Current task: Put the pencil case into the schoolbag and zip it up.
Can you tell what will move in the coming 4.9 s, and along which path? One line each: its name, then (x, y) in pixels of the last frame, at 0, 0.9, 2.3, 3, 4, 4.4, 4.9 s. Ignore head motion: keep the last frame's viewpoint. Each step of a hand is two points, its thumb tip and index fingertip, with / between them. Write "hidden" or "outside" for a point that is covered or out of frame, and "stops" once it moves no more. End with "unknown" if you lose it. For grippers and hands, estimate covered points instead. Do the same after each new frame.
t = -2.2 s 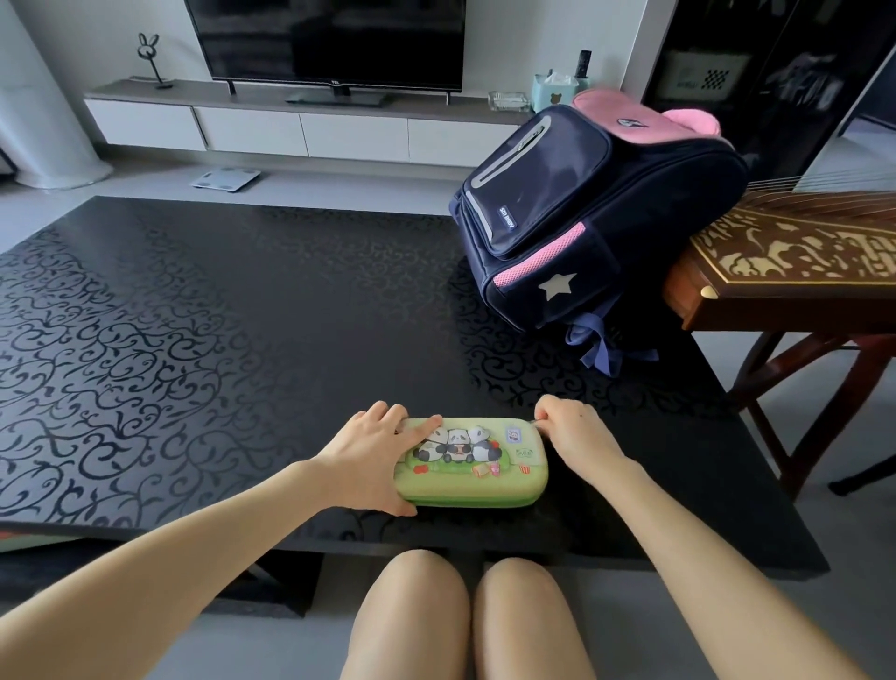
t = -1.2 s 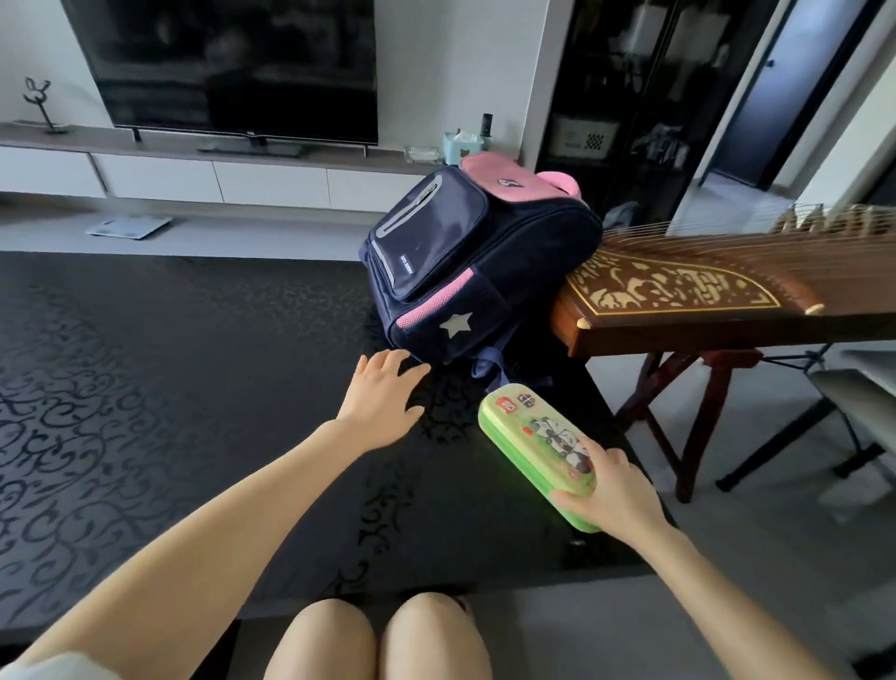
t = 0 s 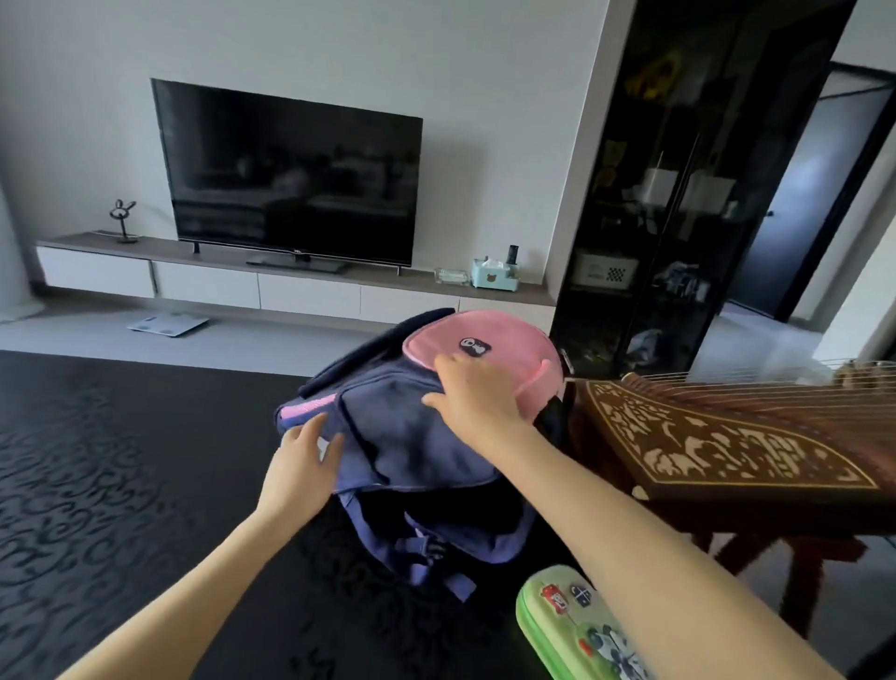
green panda pencil case: (585, 634) (585, 634) (585, 634) (585, 634) (585, 634) (602, 673) (550, 622)
navy and pink schoolbag: (423, 421) (333, 582) (346, 615) (348, 655) (336, 667) (343, 670) (345, 670)
left hand: (338, 433)/(327, 407) (203, 654)/(222, 526) (332, 547)/(323, 542) (392, 631)/(331, 637) (233, 517)/(255, 481) (326, 619)/(330, 553) (295, 490)/(282, 504)
right hand: (424, 389)/(444, 371) (444, 612)/(467, 549) (497, 507)/(496, 523) (431, 586)/(442, 534) (481, 620)/(481, 568) outside/(625, 644) outside/(592, 608)

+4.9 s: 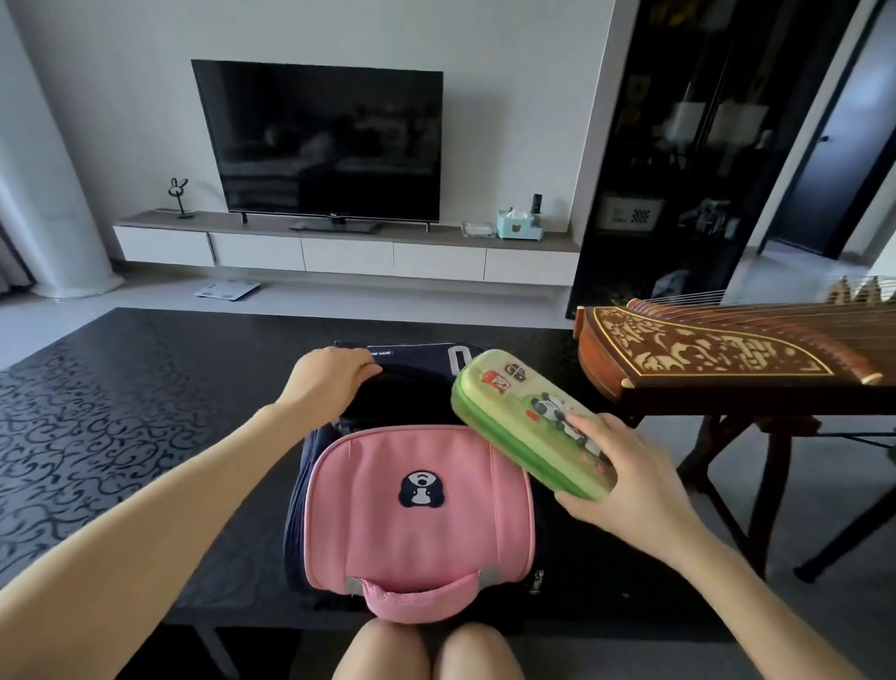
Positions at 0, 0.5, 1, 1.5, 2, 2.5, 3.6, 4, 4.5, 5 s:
green panda pencil case: (538, 423) (403, 402) (420, 405) (422, 398) (351, 402) (427, 386) hidden hidden hidden hidden
left hand: (375, 358)/(367, 370) (364, 345)/(351, 363) (440, 375)/(442, 372) (456, 376)/(464, 372) (332, 416)/(334, 384) (348, 396)/(344, 405) (355, 429)/(353, 445) (343, 417)/(344, 445) (280, 454)/(343, 419) (437, 430)/(435, 427)
right hand: (554, 495)/(564, 414) (452, 459)/(439, 389) (471, 455)/(487, 398) (459, 410)/(499, 383) (352, 435)/(378, 372) (354, 425)/(390, 371) (407, 432)/(404, 412) (363, 447)/(368, 460) (467, 432)/(479, 443) (496, 441)/(510, 452)

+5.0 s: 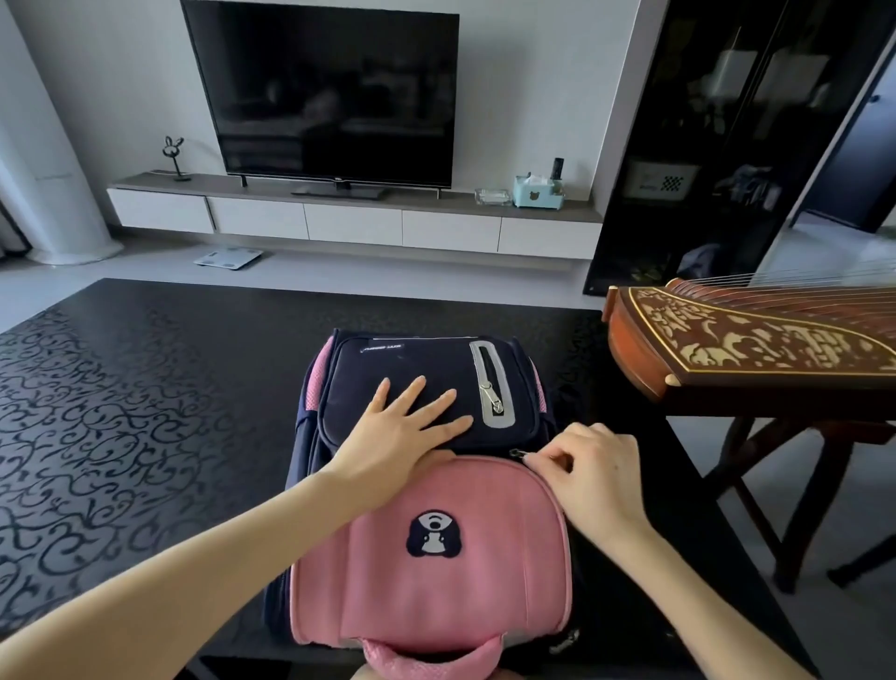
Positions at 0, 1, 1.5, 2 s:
navy and pink schoolbag: (427, 477) (465, 442) (493, 410) (545, 331)
left hand: (454, 444)/(451, 434) (422, 454)/(432, 502) (394, 437)/(377, 358) (449, 395)/(430, 352)
right hand: (524, 456)/(542, 470) (566, 459)/(615, 452) (575, 460)/(602, 476) (656, 264)/(650, 255)

